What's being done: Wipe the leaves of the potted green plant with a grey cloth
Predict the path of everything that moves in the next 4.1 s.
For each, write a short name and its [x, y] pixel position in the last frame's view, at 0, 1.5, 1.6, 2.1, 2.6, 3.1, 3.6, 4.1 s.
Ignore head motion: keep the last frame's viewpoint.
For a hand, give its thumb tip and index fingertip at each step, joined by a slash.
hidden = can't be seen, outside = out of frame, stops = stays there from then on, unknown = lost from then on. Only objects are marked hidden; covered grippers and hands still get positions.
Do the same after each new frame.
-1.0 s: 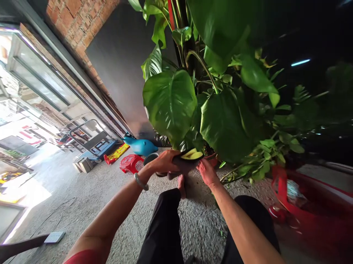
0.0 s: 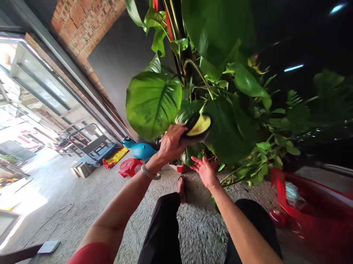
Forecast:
grey cloth with yellow lining: [196, 129] [240, 151] [259, 117] [211, 153] [214, 157] [211, 176] [213, 201] [219, 215]
left hand: [187, 143]/[186, 132] [238, 157]/[231, 146] [254, 135]/[245, 123] [222, 147]/[221, 138] [221, 153]/[222, 145] [213, 172]/[214, 167] [207, 200]/[205, 191] [206, 202]/[211, 203]
right hand: [203, 156]/[194, 157] [269, 147]/[263, 142] [261, 150]/[255, 144] [203, 180]/[211, 162] [202, 180]/[209, 164] [205, 188]/[210, 175] [227, 220]/[228, 209] [232, 234]/[236, 222]

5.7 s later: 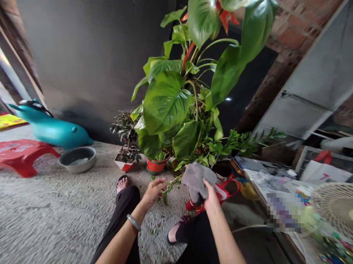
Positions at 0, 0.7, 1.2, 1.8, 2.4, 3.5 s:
grey cloth with yellow lining: [197, 180] [178, 185] [161, 180] [164, 178] [162, 175] [185, 194]
left hand: [167, 184]/[166, 180] [156, 160]/[155, 163] unknown
right hand: [202, 174]/[204, 175] [187, 176]/[188, 174] [170, 172]/[171, 171] [172, 174]/[172, 173] [170, 171]/[169, 171] [194, 190]/[193, 191]

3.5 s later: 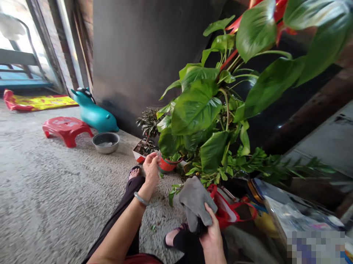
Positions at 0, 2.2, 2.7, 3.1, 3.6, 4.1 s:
grey cloth with yellow lining: [195, 202] hidden [197, 191] [251, 169] [309, 188] [265, 193]
left hand: [160, 154]/[157, 153] [178, 151]/[175, 147] [187, 144]/[183, 147] unknown

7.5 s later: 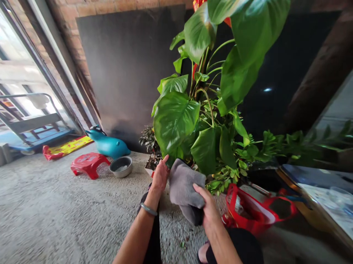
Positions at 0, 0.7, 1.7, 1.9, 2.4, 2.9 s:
grey cloth with yellow lining: [186, 188] [194, 200] [193, 158] [183, 188] [248, 197] [239, 171]
left hand: [162, 157]/[169, 155] [164, 159]/[171, 156] [166, 162]/[171, 159] [153, 165]/[159, 162] [206, 174]/[205, 175] [216, 153]/[216, 156]
right hand: [195, 182]/[194, 182] [197, 197]/[196, 192] [193, 164]/[193, 163] [186, 182]/[185, 181] [256, 214]/[259, 209] [248, 172]/[246, 172]

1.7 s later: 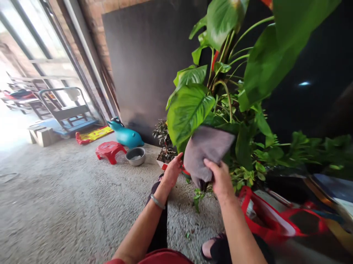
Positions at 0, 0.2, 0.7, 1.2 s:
grey cloth with yellow lining: [204, 154] [191, 182] [263, 201] [255, 172]
left hand: [177, 155]/[182, 153] [164, 157]/[170, 155] [217, 172]/[216, 172] [230, 152]/[229, 154]
right hand: [204, 160]/[204, 158] [195, 176]/[194, 176] [270, 220]/[275, 216] [267, 175]/[263, 175]

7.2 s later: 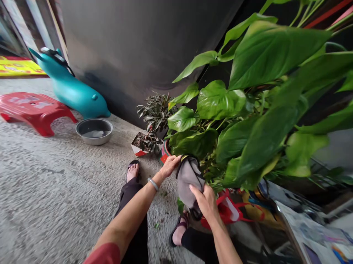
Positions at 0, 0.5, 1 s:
grey cloth with yellow lining: [190, 183] [194, 162] [203, 153]
right hand: [192, 184]/[192, 183] [198, 165]/[196, 165] [201, 159]/[201, 159]

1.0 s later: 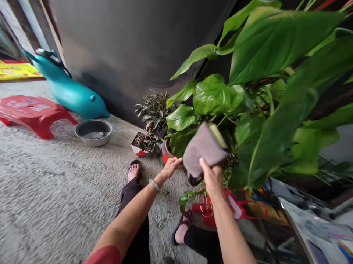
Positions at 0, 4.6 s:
grey cloth with yellow lining: [203, 152] [198, 207]
left hand: [184, 158]/[178, 166] [176, 151]/[182, 156]
right hand: [201, 158]/[201, 158] [205, 200]/[202, 195]

